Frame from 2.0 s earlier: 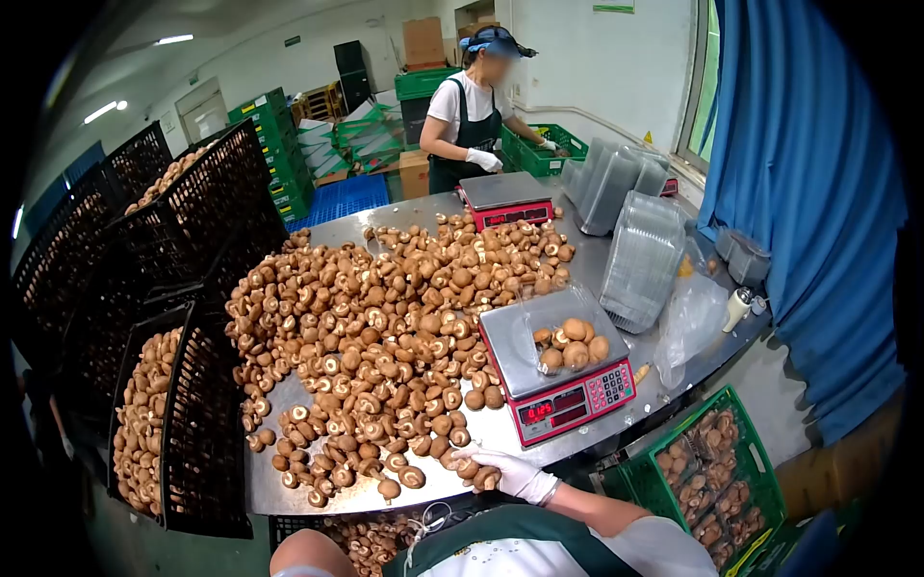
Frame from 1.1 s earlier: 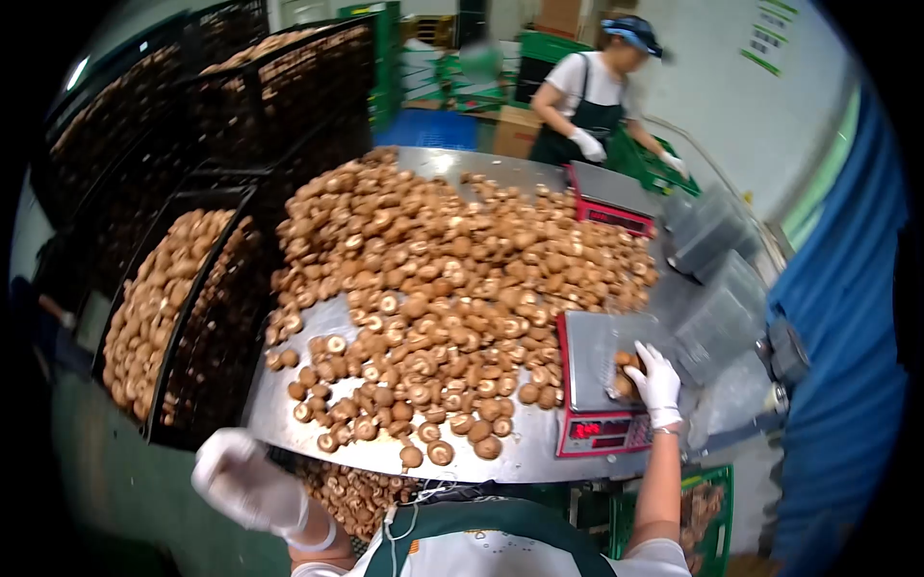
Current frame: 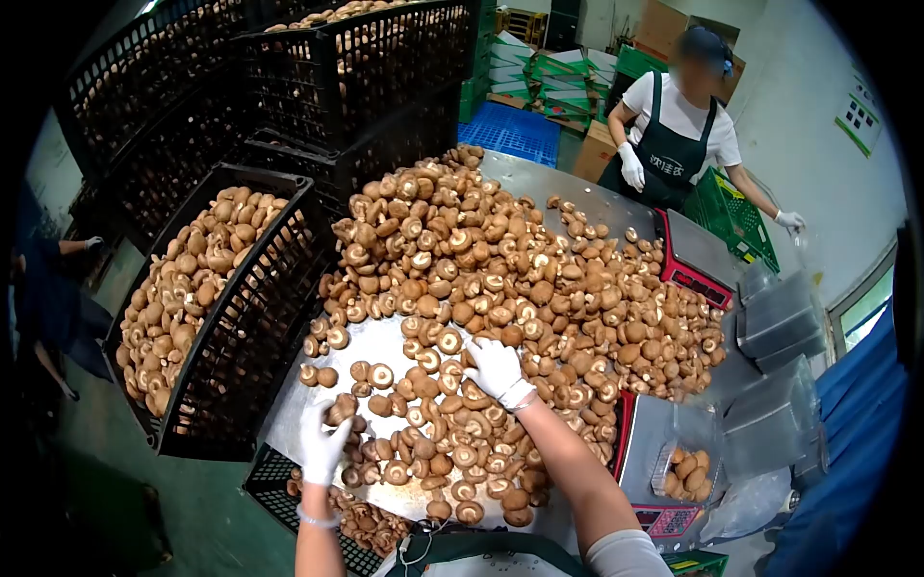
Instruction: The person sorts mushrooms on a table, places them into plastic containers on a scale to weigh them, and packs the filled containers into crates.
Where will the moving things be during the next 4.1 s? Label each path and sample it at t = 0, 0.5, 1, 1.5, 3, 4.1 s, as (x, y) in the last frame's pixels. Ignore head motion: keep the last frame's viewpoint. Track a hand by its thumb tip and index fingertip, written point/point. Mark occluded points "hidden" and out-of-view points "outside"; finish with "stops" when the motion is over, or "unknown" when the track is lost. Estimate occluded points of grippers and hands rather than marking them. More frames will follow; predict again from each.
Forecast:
brown shiitake mushroom: hidden hidden (439, 293) (493, 389) hidden hidden
brown shiitake mushroom: hidden (526, 349) (558, 398) (552, 470) hidden hidden
left hand: (348, 424)/(335, 404) (399, 342)/(402, 332) (424, 316)/(424, 305) (469, 379)/(496, 376) (653, 489)/(648, 465) (654, 487)/(657, 460)
right hand: (469, 369)/(469, 343) (544, 333)/(521, 323) (573, 377)/(552, 373) (562, 456)/(537, 448) (730, 436)/(728, 418) (724, 440)/(717, 443)

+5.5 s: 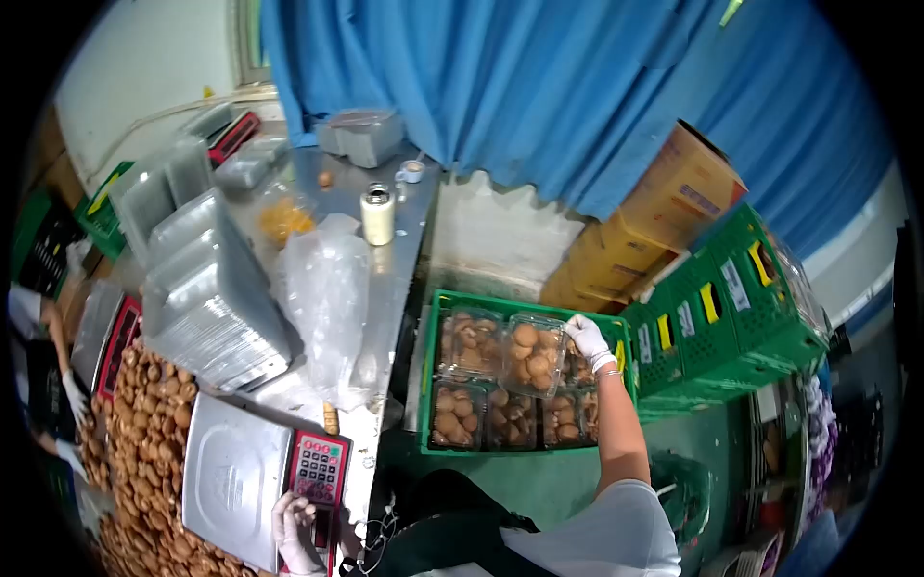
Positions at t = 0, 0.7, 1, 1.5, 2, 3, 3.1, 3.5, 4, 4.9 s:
clear plastic clamshell container: hidden hidden hidden (136, 229) (232, 496) (233, 508) stops
brown shiitake mushroom: (302, 512) outside outside outside outside (207, 571) (207, 571) (207, 571) (207, 571) hidden
brown shiitake mushroom: hidden hidden hidden hidden hidden outside outside outside outside (230, 549)
left hand: (286, 509)/(286, 492) outside/(282, 573) outside outside (239, 553)/(200, 550) outside outside outside outside outside
right hand: (562, 324)/(570, 327) (179, 329)/(162, 308) (193, 314)/(207, 298) (145, 295)/(157, 301) (268, 524)/(262, 525) outside outside outside outside outside

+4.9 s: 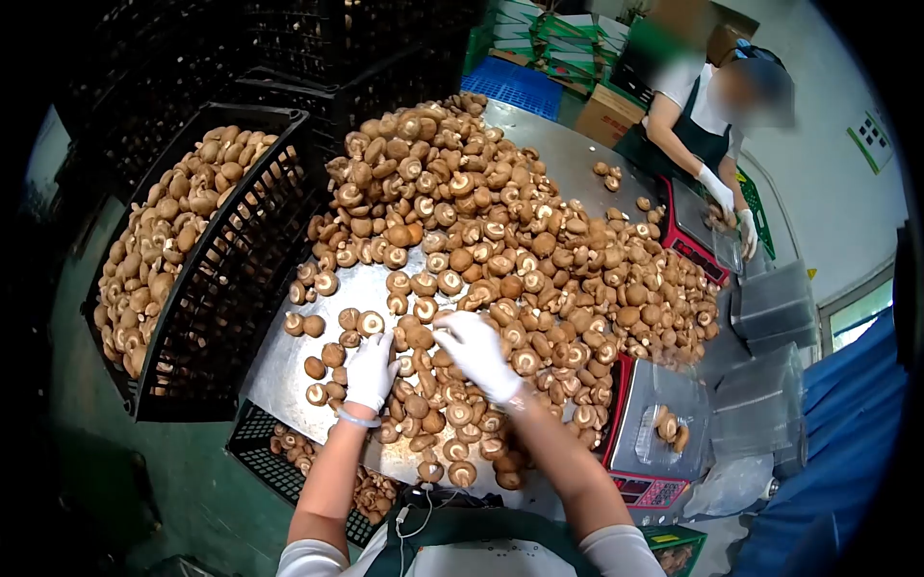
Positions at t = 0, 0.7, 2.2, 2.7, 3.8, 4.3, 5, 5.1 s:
brown shiitake mushroom: hidden hidden hidden (500, 357) (527, 452) (693, 422) stops
brown shiitake mushroom: hidden hidden hidden (383, 372) (458, 385) (380, 429) (428, 456) (432, 446)
left hand: (397, 366)/(387, 334) (412, 386)/(403, 361) (414, 397)/(413, 372) (369, 376)/(386, 366) (434, 377)/(456, 377) (357, 420)/(372, 412) (413, 454)/(422, 431) (411, 435)/(433, 419)
right hand: (440, 338)/(443, 326) (447, 358)/(446, 347) (532, 354)/(527, 328) (501, 363)/(493, 346) (547, 446)/(533, 439) (691, 429)/(704, 421) (496, 408)/(502, 381) (464, 441)/(466, 400)

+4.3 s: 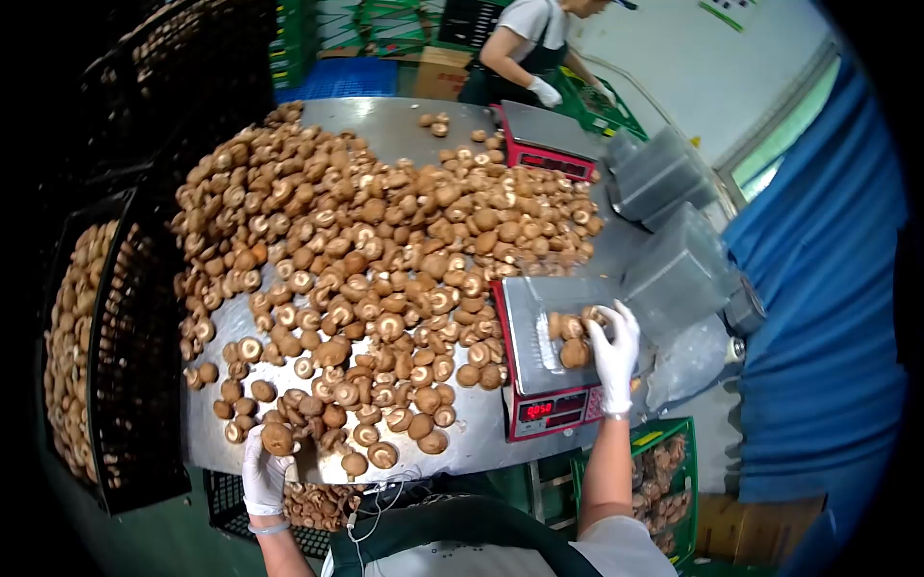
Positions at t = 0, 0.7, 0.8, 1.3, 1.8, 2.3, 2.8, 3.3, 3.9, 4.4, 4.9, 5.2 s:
brown shiitake mushroom: (277, 439) (325, 448) (327, 438) (310, 407) (306, 408) (354, 390) (317, 421) (299, 410) hidden hidden hidden hidden
brown shiitake mushroom: hidden hidden hidden hidden (420, 258) (389, 305) (312, 387) (293, 377) (280, 397) (268, 416) (353, 396) (557, 326)
left hand: (252, 437)/(265, 426) (307, 451)/(312, 427) (300, 433)/(319, 413) (287, 396)/(307, 385) (289, 392)/(306, 384) (337, 359)/(364, 355) (298, 394)/(314, 383) (269, 386)/(290, 374) (201, 485)/(218, 472) (221, 408)/(255, 384) (309, 409)/(326, 361) (274, 408)/(302, 376)
right hand: (588, 325)/(600, 311) (365, 379)/(361, 352) (349, 422)/(335, 382) (344, 333)/(343, 286) (411, 268)/(423, 243) (394, 320)/(379, 286) (342, 405)/(321, 371) (331, 328)/(321, 308) (299, 328)/(291, 305) (353, 297)/(328, 304) (360, 384)/(349, 365) (534, 339)/(556, 304)

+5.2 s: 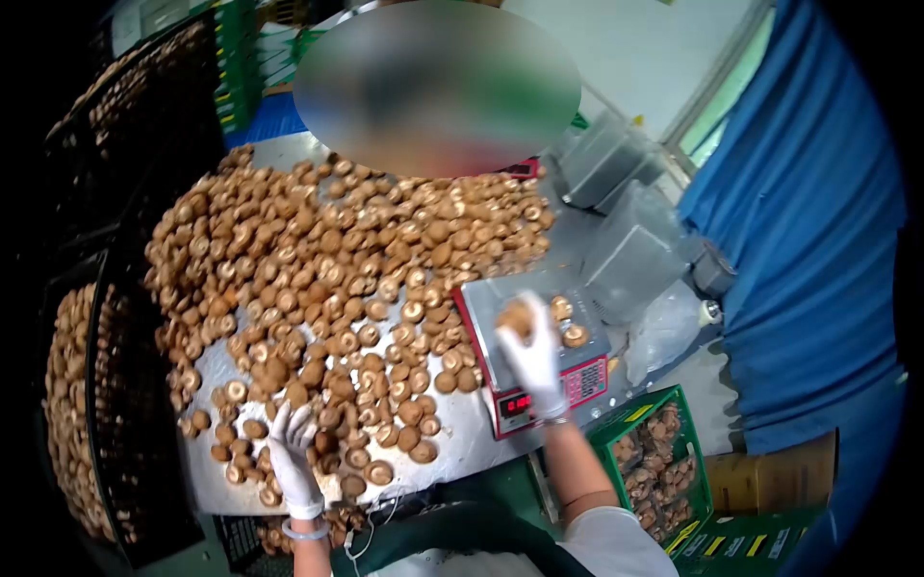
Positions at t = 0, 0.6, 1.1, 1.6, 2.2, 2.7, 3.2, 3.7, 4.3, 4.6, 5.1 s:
brown shiitake mushroom: hidden hidden hidden hidden hidden (340, 427) (509, 319) hidden hidden hidden (512, 349)
brown shiitake mushroom: hidden hidden hidden hidden hidden hidden hidden hidden (558, 303) (558, 301) (536, 344)
left hand: (265, 438)/(287, 405) (279, 466)/(272, 456) (277, 467)/(267, 455) (271, 435)/(248, 415) (328, 473)/(315, 457) (331, 433)/(330, 414) (512, 333)/(499, 300) (511, 341)/(503, 328) (515, 359)/(504, 344) (536, 349)/(529, 333) (494, 339)/(510, 322)
right hand: (495, 335)/(510, 298) (360, 424)/(358, 402) (373, 376)/(368, 376) (343, 394)/(334, 391) (337, 435)/(329, 414) (388, 400)/(369, 393) (580, 320)/(589, 289) (652, 301)/(631, 296) (585, 262)/(576, 260) (568, 302)/(567, 288) (557, 330)/(543, 314)

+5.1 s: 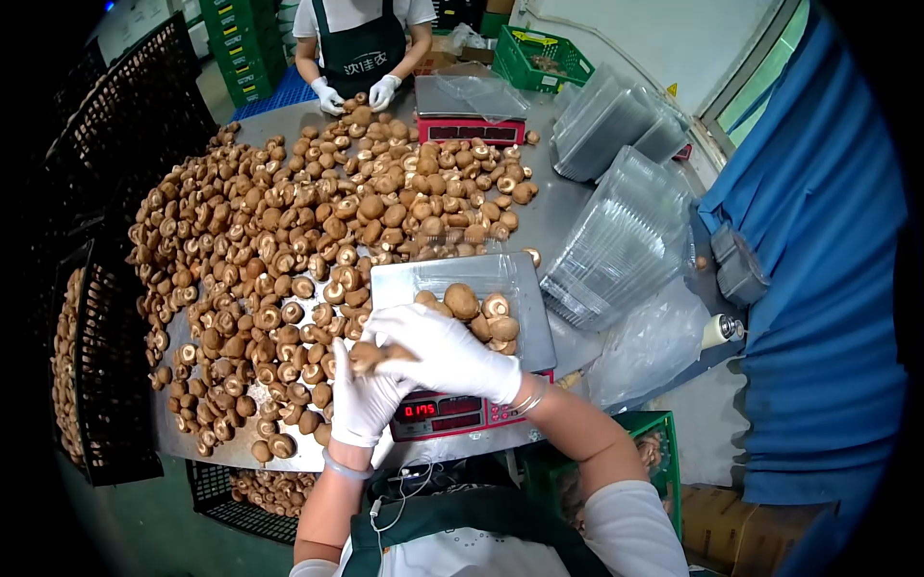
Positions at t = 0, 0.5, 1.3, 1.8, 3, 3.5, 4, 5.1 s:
clear plastic clamshell container: (468, 319) (467, 323) (477, 314) (658, 533) (650, 563) (650, 563) (650, 563) hidden
clear plastic clamshell container: hidden hidden hidden hidden (684, 219) (615, 273) (503, 350) (368, 345)
brown shiitake mushroom: (365, 356) (367, 391) (485, 399) (577, 437) hidden hidden hidden (345, 346)
brown shiitake mushroom: (399, 355) (387, 384) (496, 418) (564, 433) hidden hidden hidden (343, 320)
left hand: (336, 343)/(376, 322) (361, 365)/(378, 364) (459, 371)/(461, 367) (568, 400)/(575, 408) (632, 440)/(638, 430) (609, 442)/(623, 429) (454, 336)/(472, 317) (249, 500)/(238, 492)
right hand: (394, 348)/(387, 323) (521, 243)/(522, 232) (574, 360)/(572, 360) (702, 554)/(700, 558) (638, 252)/(645, 246) (519, 354)/(535, 338) (451, 409)/(472, 391) (286, 396)/(280, 389)

